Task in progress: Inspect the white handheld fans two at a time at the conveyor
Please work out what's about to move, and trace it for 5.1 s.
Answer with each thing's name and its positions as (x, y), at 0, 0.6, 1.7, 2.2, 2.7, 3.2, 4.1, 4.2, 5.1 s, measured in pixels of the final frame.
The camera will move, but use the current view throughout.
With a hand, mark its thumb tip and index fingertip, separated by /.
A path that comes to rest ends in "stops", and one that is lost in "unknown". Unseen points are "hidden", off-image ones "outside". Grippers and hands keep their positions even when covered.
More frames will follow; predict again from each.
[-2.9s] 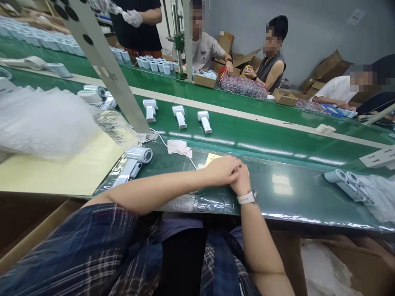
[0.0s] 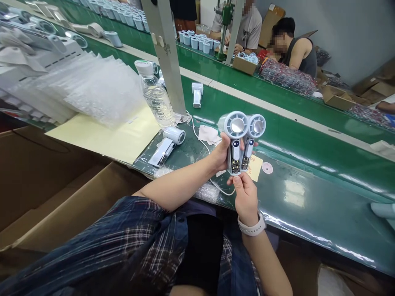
white handheld fan: hidden (233, 144) (274, 157) (271, 158) (269, 159) (266, 157) (265, 158) (265, 158) (262, 160)
white handheld fan: hidden (252, 140) (292, 170) (300, 175) (291, 175) (287, 176) (281, 179) (282, 179) (285, 185)
white charging cable: (216, 185) (217, 186) (222, 156) stops
right hand: (235, 175)/(230, 183) (244, 173)/(239, 185) (267, 181)/(272, 169) (275, 184)/(276, 175) (269, 184)/(273, 174) (271, 184)/(271, 176) (270, 183)/(267, 177) (270, 183)/(267, 178) (264, 183)/(270, 179)

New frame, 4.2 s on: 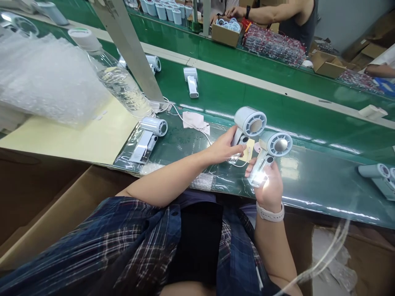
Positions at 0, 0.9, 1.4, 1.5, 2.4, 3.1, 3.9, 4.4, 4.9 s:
white handheld fan: (246, 130) (241, 131) (253, 144) (253, 144) (254, 145) (252, 147) (254, 157) (246, 174) (215, 122)
white handheld fan: (272, 155) (275, 159) (272, 163) (273, 163) (277, 165) (279, 169) (285, 165) (278, 185) (260, 174)
left hand: (249, 147)/(247, 133) (248, 144)/(241, 134) (251, 144)/(249, 146) (250, 145)/(249, 147) (257, 162)/(253, 149) (253, 154)/(252, 143) (253, 164)/(254, 149) (251, 170)/(265, 155) (220, 113)/(211, 99)
right hand: (263, 162)/(260, 157) (258, 163)/(263, 158) (281, 162)/(260, 155) (282, 165)/(263, 157) (280, 169)/(270, 160) (287, 170)/(278, 162) (265, 172)/(282, 156) (252, 187)/(293, 161) unknown

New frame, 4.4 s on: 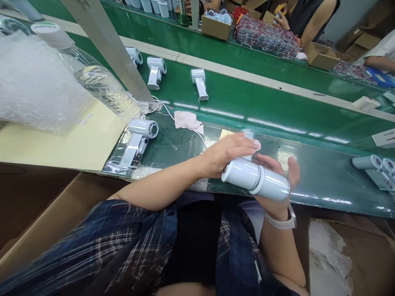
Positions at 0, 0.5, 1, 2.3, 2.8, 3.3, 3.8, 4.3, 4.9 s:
white handheld fan: (242, 173) (209, 121) (209, 149) (220, 138) (218, 143) (216, 143) (221, 142) (220, 143) (217, 144)
white handheld fan: (272, 184) (253, 172) (238, 162) (201, 161) (275, 163) (351, 168) stops
left hand: (245, 169)/(257, 155) (210, 112)/(201, 98) (215, 139)/(208, 124) (208, 135)/(200, 121) (201, 166)/(206, 140) unknown

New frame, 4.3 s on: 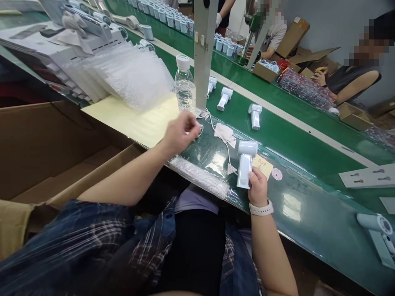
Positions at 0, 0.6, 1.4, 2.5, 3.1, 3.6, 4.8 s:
white handheld fan: (246, 161) (244, 161) (242, 161) (261, 161) (256, 160) (252, 160) (237, 185)
bubble wrap bag: hidden hidden hidden (134, 80) (203, 156) (203, 156) (230, 162)
left hand: (199, 129)/(193, 128) (253, 168)/(238, 163) (240, 160)/(237, 158) (123, 95)/(116, 97) (236, 163)/(235, 160) (233, 160)/(229, 164) (237, 167)/(231, 172)
right hand: (248, 171)/(242, 170) (245, 171)/(240, 173) (243, 171)/(240, 170) (263, 164)/(255, 167) (260, 164)/(255, 167) (255, 165)/(251, 165) (236, 214)/(227, 193)

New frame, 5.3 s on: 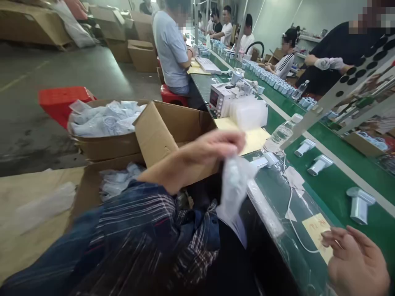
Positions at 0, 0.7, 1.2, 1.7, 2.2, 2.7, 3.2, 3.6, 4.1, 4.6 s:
white handheld fan: (360, 204) (360, 204) (362, 200) (335, 175) (345, 197) (347, 185) (351, 186) (351, 188) (356, 192) (387, 223)
white handheld fan: (320, 164) (320, 164) (320, 164) (323, 170) (341, 187) (339, 176) (343, 179) (342, 178) (350, 184) (378, 201)
white charging cable: (292, 224) (292, 224) (292, 224) (292, 224) (291, 234) (277, 211) (279, 214) (280, 209) (282, 216) (294, 224)
left hand: (247, 147)/(233, 152) (318, 176)/(310, 176) (313, 204)/(313, 207) (317, 189)/(321, 190) (323, 180)/(325, 201) (314, 168)/(316, 193) (313, 173)/(316, 197) (316, 168)/(315, 192) (318, 176)/(321, 200) (335, 213)/(327, 217)
right hand: (337, 235)/(347, 233) (310, 230)/(309, 230) (338, 202)/(341, 205) (314, 189)/(313, 192) (325, 245)/(328, 252) (295, 213)/(291, 217) (303, 216)/(291, 220) (307, 216)/(296, 223) (311, 221)/(298, 226) (339, 231)/(340, 232)

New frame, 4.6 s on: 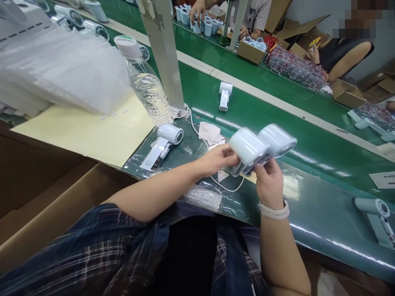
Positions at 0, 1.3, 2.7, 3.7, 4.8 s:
white handheld fan: (272, 145) (308, 165) (293, 170) (281, 176) (282, 174)
white handheld fan: (247, 150) (239, 148) (234, 137) (249, 150) (239, 148)
left hand: (240, 157)/(241, 156) (241, 170)/(237, 154) (241, 156)/(235, 143) (242, 158)/(242, 150) (234, 155)/(238, 146)
right hand: (252, 162)/(255, 157) (255, 168)/(254, 162) (254, 170)/(262, 164) (271, 170)/(256, 163) (273, 168)/(259, 169)

